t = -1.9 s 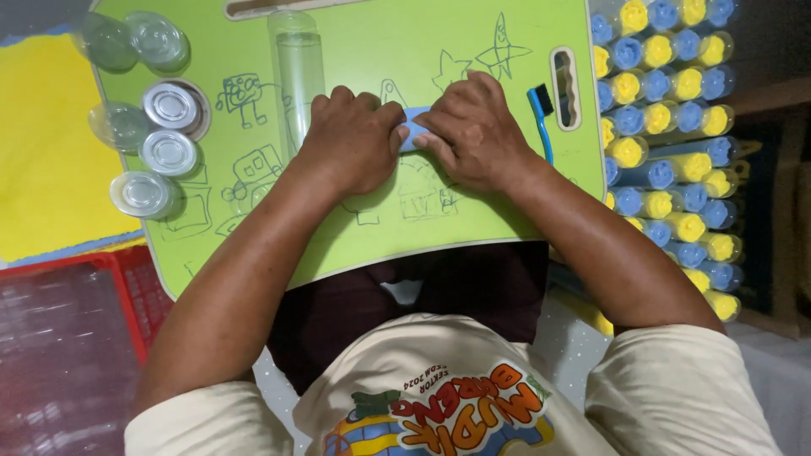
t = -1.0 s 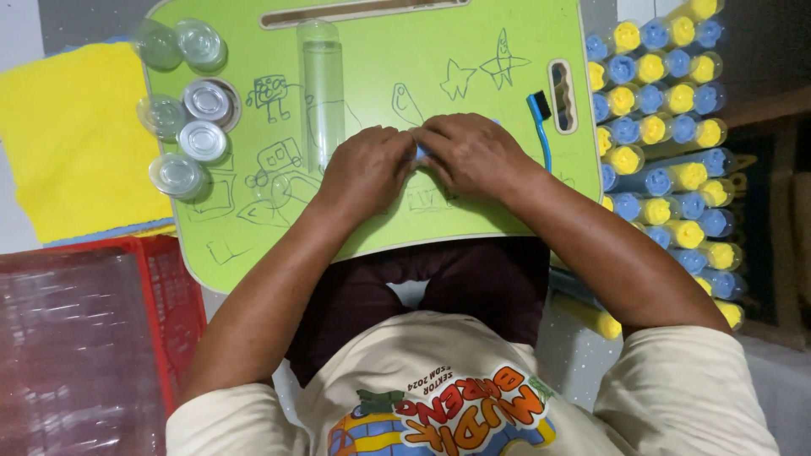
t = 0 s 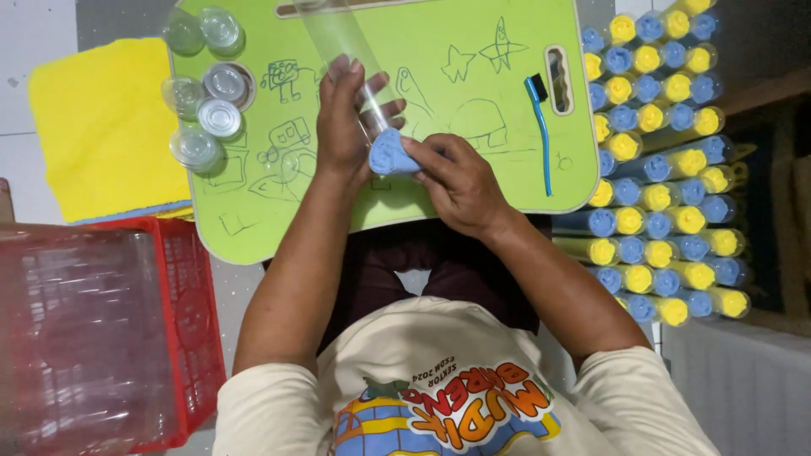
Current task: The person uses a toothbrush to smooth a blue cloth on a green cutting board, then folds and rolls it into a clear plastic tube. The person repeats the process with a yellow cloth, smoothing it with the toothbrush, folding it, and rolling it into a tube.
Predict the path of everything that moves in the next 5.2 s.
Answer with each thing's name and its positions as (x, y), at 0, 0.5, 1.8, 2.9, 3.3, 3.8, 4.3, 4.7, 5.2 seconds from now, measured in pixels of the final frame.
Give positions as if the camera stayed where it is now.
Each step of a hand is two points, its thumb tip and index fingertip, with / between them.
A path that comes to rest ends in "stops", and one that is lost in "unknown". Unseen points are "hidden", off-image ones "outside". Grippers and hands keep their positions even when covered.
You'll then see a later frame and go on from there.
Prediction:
blue cloth: (403, 157) (420, 149) (419, 141) (407, 130) (410, 132) (406, 130) (410, 131) stops
clear plastic tube: (348, 66) (336, 65) (363, 71) (355, 70) (365, 82) (351, 73) (346, 72) (353, 83) (363, 93)
left hand: (356, 73)/(350, 56) (367, 95)/(344, 65) (399, 110)/(361, 75) (375, 99)/(365, 70) (394, 92)/(384, 76) (376, 92)/(381, 69) (376, 88)/(376, 66) (373, 89)/(378, 69) (381, 91)/(380, 88)
right hand: (423, 174)/(404, 143) (433, 169)/(426, 142) (428, 152)/(449, 124) (416, 203)/(441, 158) (445, 185)/(449, 162) (444, 173)/(454, 163) (457, 176)/(457, 158) (440, 186)/(454, 165) (441, 178)/(453, 156)

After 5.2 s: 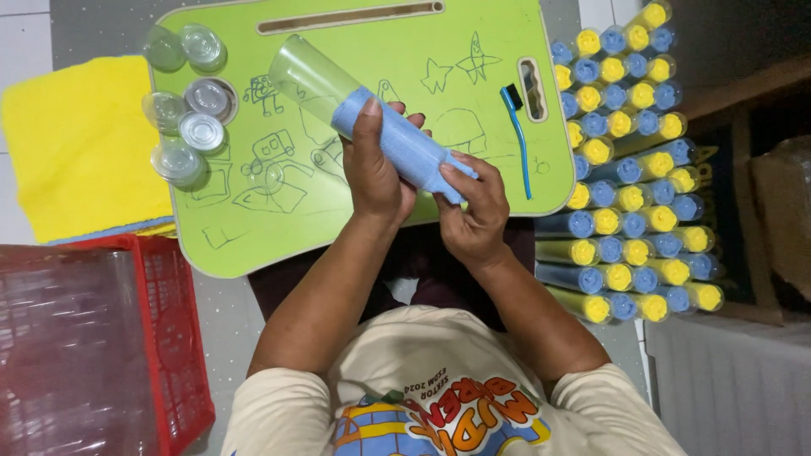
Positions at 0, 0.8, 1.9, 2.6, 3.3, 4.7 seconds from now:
blue cloth: (403, 146) (395, 147) (403, 145) (398, 143) (394, 159) (369, 141)
clear plastic tube: (352, 106) (339, 105) (351, 106) (349, 112) (329, 121) (327, 116)
left hand: (370, 104)/(368, 101) (350, 108)/(359, 86) (359, 104)/(363, 91) (361, 104)/(360, 105) (348, 141)/(353, 94) (331, 121)/(334, 88)
right hand: (431, 187)/(442, 165) (435, 192)/(451, 154) (412, 202)/(441, 167) (423, 181)/(441, 166) (445, 199)/(468, 169) (424, 185)/(433, 154)

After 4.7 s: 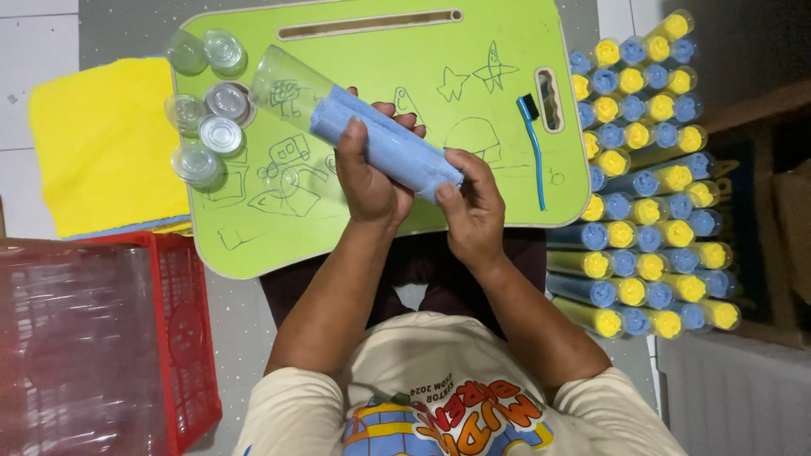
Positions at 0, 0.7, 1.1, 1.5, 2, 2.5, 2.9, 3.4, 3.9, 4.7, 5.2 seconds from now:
blue cloth: (385, 143) (390, 137) (402, 139) (392, 141) (385, 136) (376, 127) (380, 129) (411, 139) (417, 116) (417, 97) (424, 105)
clear plastic tube: (346, 118) (358, 110) (373, 116) (378, 129) (375, 126) (376, 127) (380, 129) (411, 139) (409, 126) (415, 111) (420, 115)
clear round lid: (289, 180) (289, 180) (289, 180) (289, 180) (289, 180) (289, 180) (289, 180) (289, 180) (292, 177) (421, 84) (426, 89)
left hand: (350, 122)/(354, 91) (369, 104)/(374, 104) (374, 104)/(380, 108) (389, 117)/(395, 121) (372, 117)/(390, 117) (387, 123)/(394, 125) (366, 120)/(393, 122) (367, 119)/(435, 135) (309, 180)/(276, 154) (438, 108)/(420, 64) (434, 123)/(427, 75)
right hand: (438, 187)/(448, 158) (416, 207)/(451, 166) (441, 188)/(477, 164) (439, 194)/(448, 183) (430, 220)/(437, 194) (418, 218)/(411, 190) (428, 204)/(427, 186) (429, 177)/(434, 169) (409, 130)/(422, 67) (420, 127)/(440, 68) (424, 127)/(435, 71)

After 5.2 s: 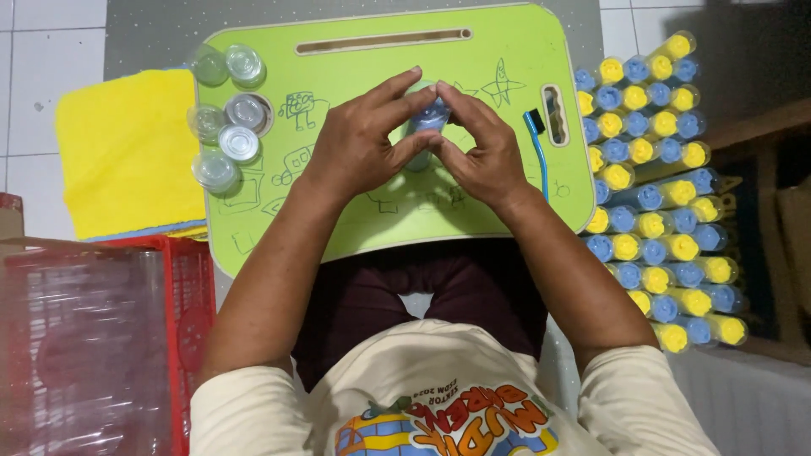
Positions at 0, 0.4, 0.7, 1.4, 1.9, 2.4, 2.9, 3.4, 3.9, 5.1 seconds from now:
blue cloth: (428, 120) (428, 121) (429, 119) (428, 124) (429, 125) (430, 122) (431, 118) (432, 107) (456, 121) (732, 427)
clear plastic tube: (424, 129) (425, 129) (426, 129) (424, 134) (425, 134) (425, 133) (427, 128) (426, 112) (448, 126) (728, 426)
clear round lid: (431, 105) (431, 106) (434, 104) (434, 109) (435, 110) (437, 106) (438, 102) (438, 102) (464, 119) (736, 427)
left hand: (438, 137)/(432, 91) (438, 127)/(427, 85) (442, 130)/(432, 80) (436, 133)/(436, 87) (442, 139)/(440, 88) (431, 126)/(449, 92) (440, 125)/(446, 81) (448, 116)/(439, 76) (472, 141)/(469, 99) (714, 432)/(734, 396)
right hand: (428, 141)/(439, 88) (438, 137)/(440, 92) (446, 128)/(443, 98) (448, 121)/(447, 111) (447, 126)/(450, 106) (455, 126)/(445, 110) (457, 133)/(449, 106) (441, 129)/(451, 86) (464, 154)/(480, 115) (702, 438)/(743, 418)

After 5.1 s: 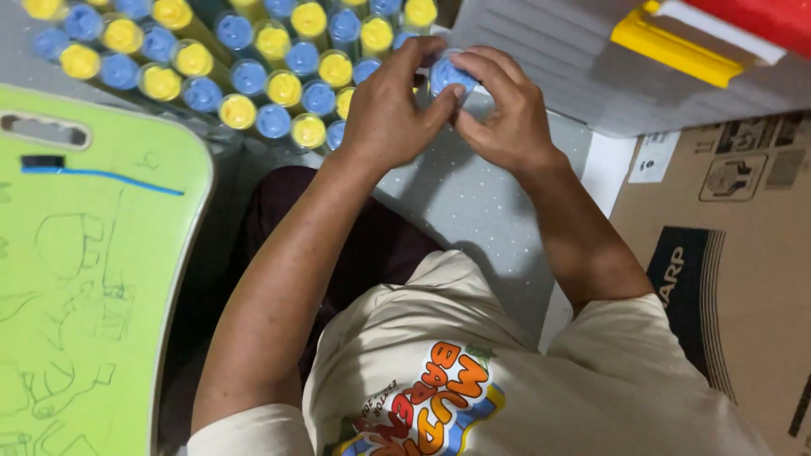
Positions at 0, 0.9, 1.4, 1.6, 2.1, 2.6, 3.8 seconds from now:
blue cloth: (449, 79) (444, 79) (441, 81) (440, 81) (476, 67) stops
clear plastic tube: (446, 81) (444, 81) (441, 83) (440, 82) (475, 68) stops
clear round lid: (451, 75) (447, 74) (444, 75) (443, 76) (477, 65) stops
left hand: (454, 94)/(438, 46) (442, 100)/(436, 69) (440, 103)/(434, 71) (437, 106)/(431, 73) (365, 92)/(353, 56) outside outside
right hand: (460, 106)/(455, 58) (450, 101)/(455, 55) (444, 105)/(457, 54) (444, 107)/(457, 56) (364, 90)/(364, 63) outside outside

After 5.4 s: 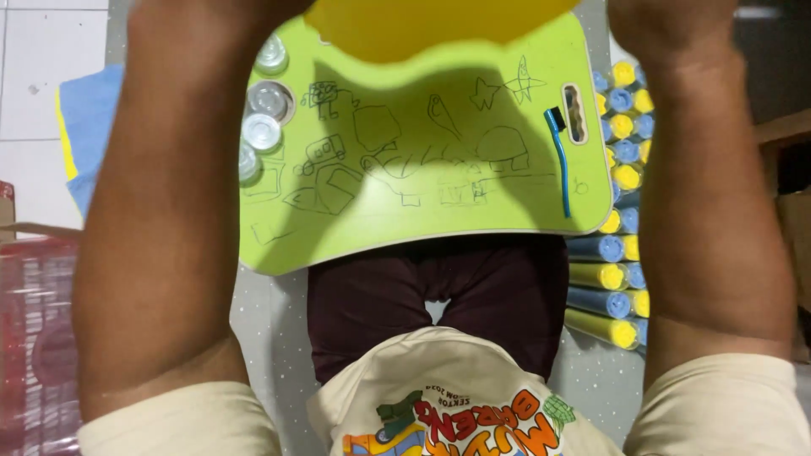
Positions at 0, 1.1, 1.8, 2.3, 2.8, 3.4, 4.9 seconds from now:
yellow cloth: (437, 23) (428, 108) (446, 128) stops
blue toothbrush: (563, 161) (563, 161) (597, 135) (390, 226) (500, 217) (418, 205) (504, 175)
left hand: (384, 24)/(371, 38) (397, 224)/(396, 211) (365, 223)/(359, 199) (373, 225)/(360, 185) (370, 229)/(358, 189) (376, 212)/(362, 179) (379, 198)/(370, 180)

